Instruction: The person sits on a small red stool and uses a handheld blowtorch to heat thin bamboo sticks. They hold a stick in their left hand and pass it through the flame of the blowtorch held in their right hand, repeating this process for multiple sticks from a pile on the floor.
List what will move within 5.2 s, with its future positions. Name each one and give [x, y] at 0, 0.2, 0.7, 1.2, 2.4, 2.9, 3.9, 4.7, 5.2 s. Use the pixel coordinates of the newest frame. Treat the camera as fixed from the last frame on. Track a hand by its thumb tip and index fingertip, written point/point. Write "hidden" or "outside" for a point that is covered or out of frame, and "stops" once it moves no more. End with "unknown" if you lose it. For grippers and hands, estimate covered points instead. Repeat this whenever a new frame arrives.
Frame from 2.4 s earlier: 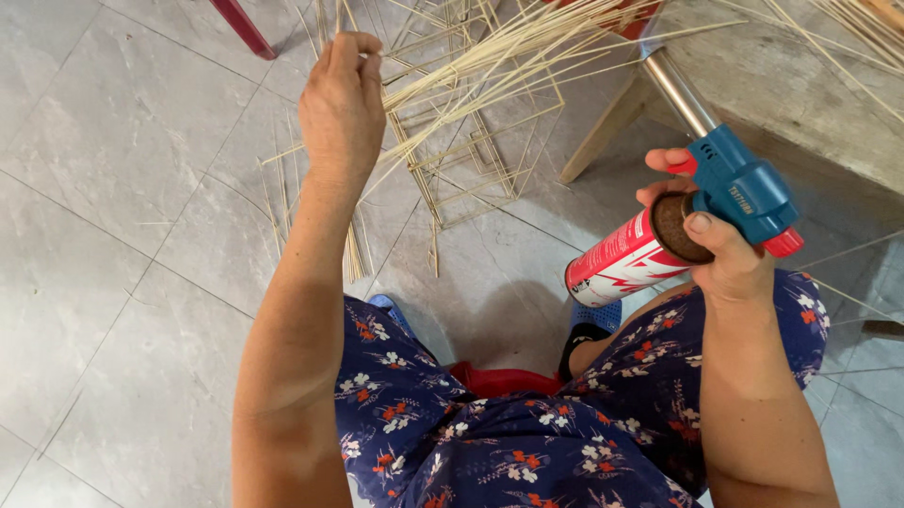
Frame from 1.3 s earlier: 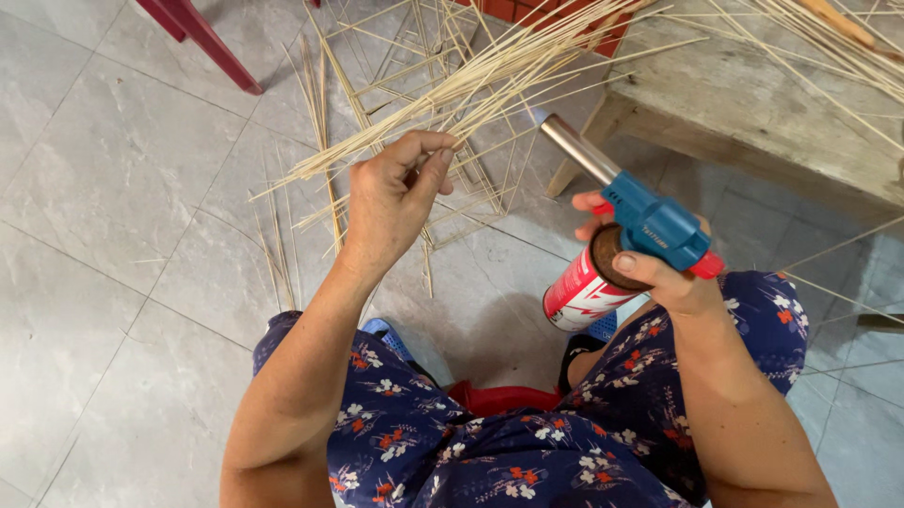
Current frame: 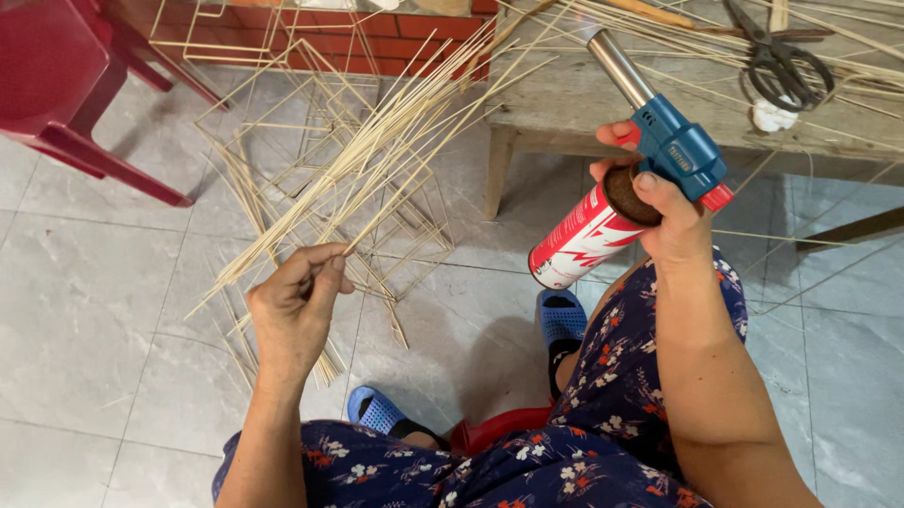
blue blowtorch with red and white gas canister: [640, 186] [659, 178] [675, 169] [671, 172] [646, 194] [571, 256] [568, 250] [552, 263] [561, 252]
thin bamboo stick: [445, 138] [459, 134] [464, 136] [471, 143] [470, 148] [452, 140] [457, 138] [493, 143] [506, 136]
left hand: [338, 260]/[343, 249] [340, 263]/[343, 250] [337, 269]/[341, 256] [338, 273]/[342, 261] [338, 274]/[343, 262] [338, 259]/[345, 246] [336, 258]/[344, 247] [326, 253]/[336, 245] [318, 255]/[329, 246]
right hand: [643, 182]/[631, 130] [663, 170]/[651, 124] [683, 160]/[673, 118] [679, 162]/[669, 119] [649, 194]/[635, 140] [569, 273]/[541, 219] [566, 259]/[543, 204] [546, 274]/[520, 226] [554, 262]/[532, 212]

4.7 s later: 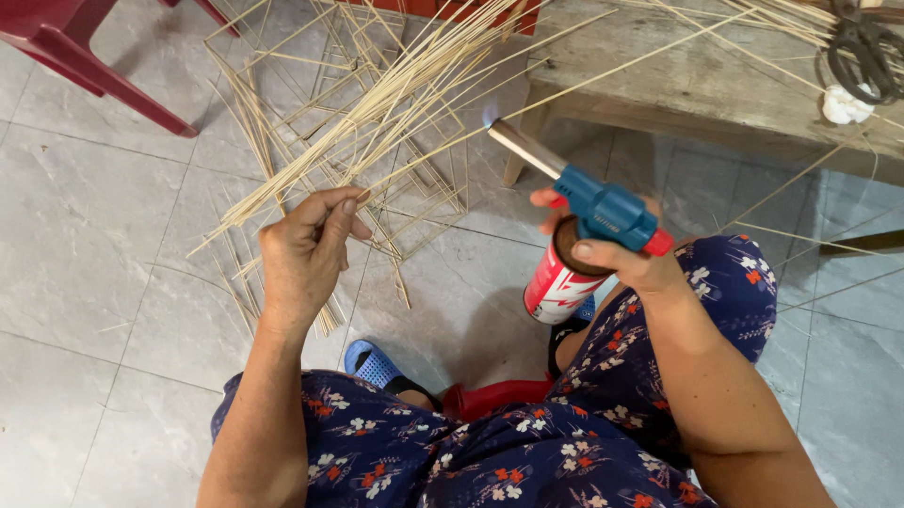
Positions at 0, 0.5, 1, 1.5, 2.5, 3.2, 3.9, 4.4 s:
blue blowtorch with red and white gas canister: [589, 237] [600, 227] [677, 190] [691, 186] [619, 204] [545, 231] [558, 192] [550, 137]
thin bamboo stick: [544, 100] [559, 94] [550, 92] [493, 87] [450, 94] [307, 126] [384, 201] [385, 204]
left hand: [352, 201]/[363, 193] [344, 202]/[355, 194] [324, 204]/[336, 194] [327, 199]/[340, 190] [363, 182]/[382, 177] [404, 150]/[404, 144] [484, 295]/[474, 274] [418, 207]/[425, 178]
right hand: [582, 248]/[560, 195] [592, 236]/[574, 181] [679, 194]/[670, 135] [692, 184]/[681, 132] [615, 210]/[598, 154] [550, 238]/[514, 173] [552, 196]/[536, 145] [551, 136]/[527, 85]

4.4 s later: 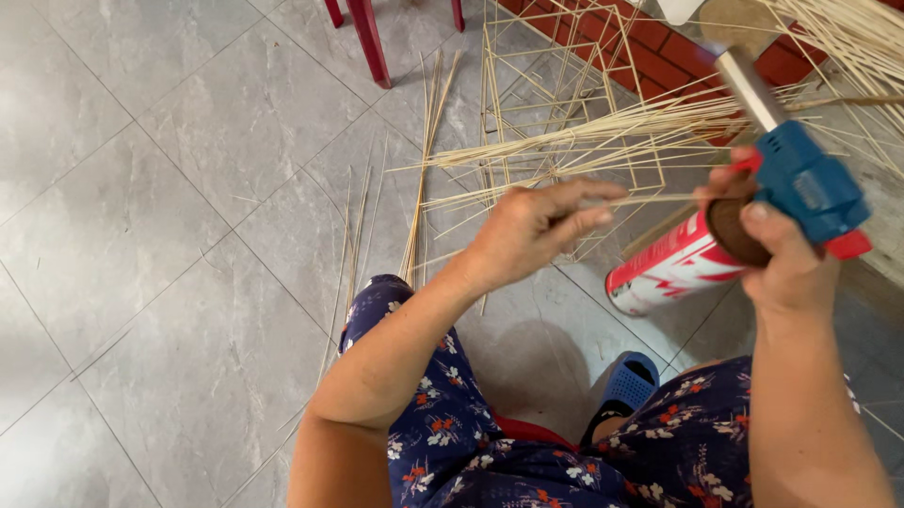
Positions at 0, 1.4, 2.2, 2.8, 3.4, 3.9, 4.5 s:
blue blowtorch with red and white gas canister: [749, 219] [750, 248] [826, 235] [686, 273] [731, 251] [662, 273] [769, 246]
thin bamboo stick: [565, 203] [638, 113] [650, 123] [592, 96] [608, 112] [599, 103] [625, 109]
left hand: [604, 218]/[619, 199] [517, 170]/[525, 163] [522, 181]/[529, 170] [517, 166]/[524, 157] [518, 167]/[524, 151] [529, 171]/[533, 162] [528, 180]/[534, 168]
right hand: [755, 218]/[749, 166] [736, 249]/[753, 189] [828, 237]/[845, 176] [670, 286]/[667, 224] [711, 256]/[725, 199] [644, 290]/[639, 229] [762, 250]/[774, 185]

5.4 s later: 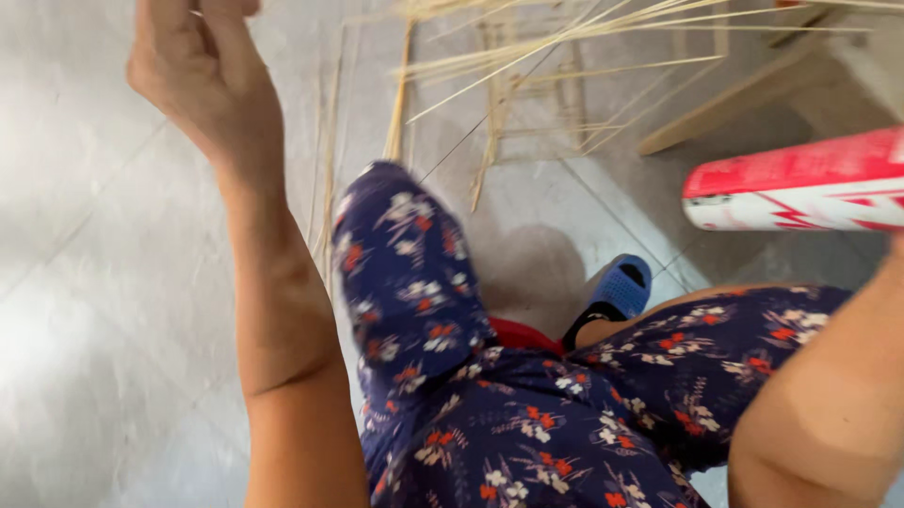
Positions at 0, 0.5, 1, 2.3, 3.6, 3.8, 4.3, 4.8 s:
blue blowtorch with red and white gas canister: [805, 183] hidden hidden [867, 196] outside outside outside [896, 199]
thin bamboo stick: [395, 113] [336, 139] hidden hidden hidden hidden hidden hidden
thin bamboo stick: hidden hidden hidden hidden hidden hidden [598, 13] [455, 20]
left hand: outside/[236, 5] [297, 136]/[296, 126] [249, 76]/[236, 53] [531, 59]/[529, 50] [570, 66]/[571, 54] [577, 62]/[572, 52] [590, 7]/[588, 0] outside

